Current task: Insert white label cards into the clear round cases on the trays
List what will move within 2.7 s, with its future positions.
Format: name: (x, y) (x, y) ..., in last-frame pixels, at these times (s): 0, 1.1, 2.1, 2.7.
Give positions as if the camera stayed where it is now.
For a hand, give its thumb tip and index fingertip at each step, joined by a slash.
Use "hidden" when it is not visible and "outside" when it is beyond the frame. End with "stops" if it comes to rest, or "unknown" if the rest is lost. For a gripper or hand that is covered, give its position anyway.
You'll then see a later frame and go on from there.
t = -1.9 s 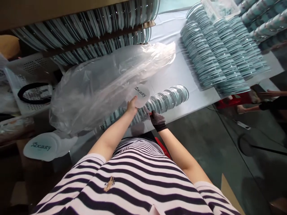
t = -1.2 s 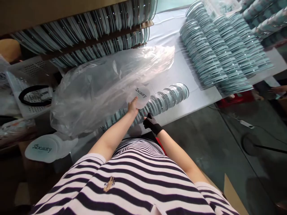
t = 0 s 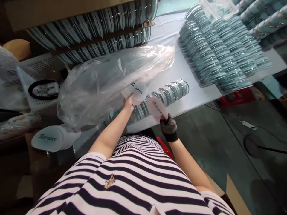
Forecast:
stack of white label cards: (135, 92) (131, 95) (137, 99) (125, 95)
white label card: hidden hidden (144, 96) (137, 114)
left hand: (135, 92)/(132, 90) (130, 95)/(128, 93) (139, 100)/(137, 98) (125, 96)/(122, 94)
right hand: (160, 116)/(162, 113) (143, 117)/(142, 115) (145, 103)/(145, 101) (140, 121)/(140, 117)

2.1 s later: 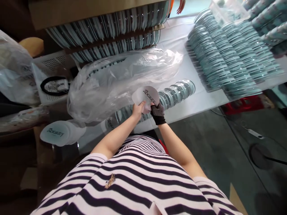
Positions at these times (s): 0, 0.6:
stack of white label cards: (143, 99) (132, 95)
white label card: (151, 97) (142, 114)
left hand: (145, 100)/(143, 98) (131, 95)/(129, 94)
right hand: (151, 103)/(151, 102) (145, 121)/(144, 118)

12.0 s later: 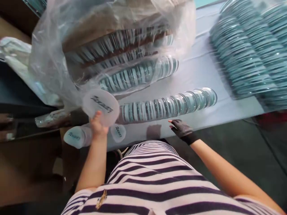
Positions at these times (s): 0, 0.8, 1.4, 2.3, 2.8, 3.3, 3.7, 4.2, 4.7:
stack of white label cards: (101, 107) (135, 111) (131, 113) (124, 107) (120, 111) (127, 111) (129, 112) (131, 111) (118, 95)
white label card: hidden hidden hidden hidden hidden hidden hidden (137, 108) (156, 101)
left hand: (97, 107)/(93, 103) (136, 113)/(131, 111) (131, 115)/(129, 111) (119, 107)/(124, 103) (116, 118)/(123, 111) unknown
right hand: (172, 124)/(169, 120) (189, 94)/(192, 88) (142, 119)/(145, 105) (132, 103)/(132, 100) (131, 108)/(130, 106) (136, 110)/(135, 108) (140, 109)/(138, 109) (141, 111)/(140, 109) (162, 106)/(163, 101)

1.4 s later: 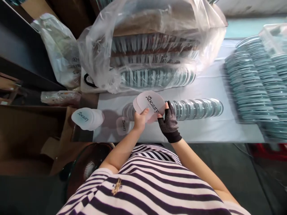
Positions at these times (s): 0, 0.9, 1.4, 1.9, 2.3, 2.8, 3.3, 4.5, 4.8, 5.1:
stack of white label cards: (148, 106) (146, 98) (144, 100) (148, 103) (151, 104) (152, 104) (137, 88) (143, 94) stops
white label card: hidden hidden hidden hidden hidden (158, 103) (175, 101) hidden hidden hidden
left hand: (149, 108)/(146, 105) (144, 96)/(146, 95) (143, 104)/(146, 101) unknown
right hand: (159, 114)/(165, 102) (156, 96)/(155, 94) (156, 99)/(153, 99) (159, 103)/(155, 102) (163, 103)/(158, 103) (162, 106)/(159, 105) (181, 106)/(181, 103) (152, 117)/(152, 117) (150, 115)/(149, 117) (148, 120)/(146, 120)

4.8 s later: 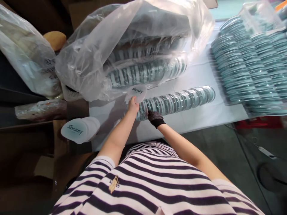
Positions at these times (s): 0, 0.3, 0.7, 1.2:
stack of white label cards: (136, 94) (136, 94) (138, 96) (143, 102)
left hand: (135, 96)/(133, 92) (135, 96)/(134, 93) (137, 99)/(135, 96) (143, 105)/(140, 102)
right hand: (148, 114)/(147, 115) (146, 119)/(145, 119) (145, 116)/(146, 119) (154, 101)/(156, 93)

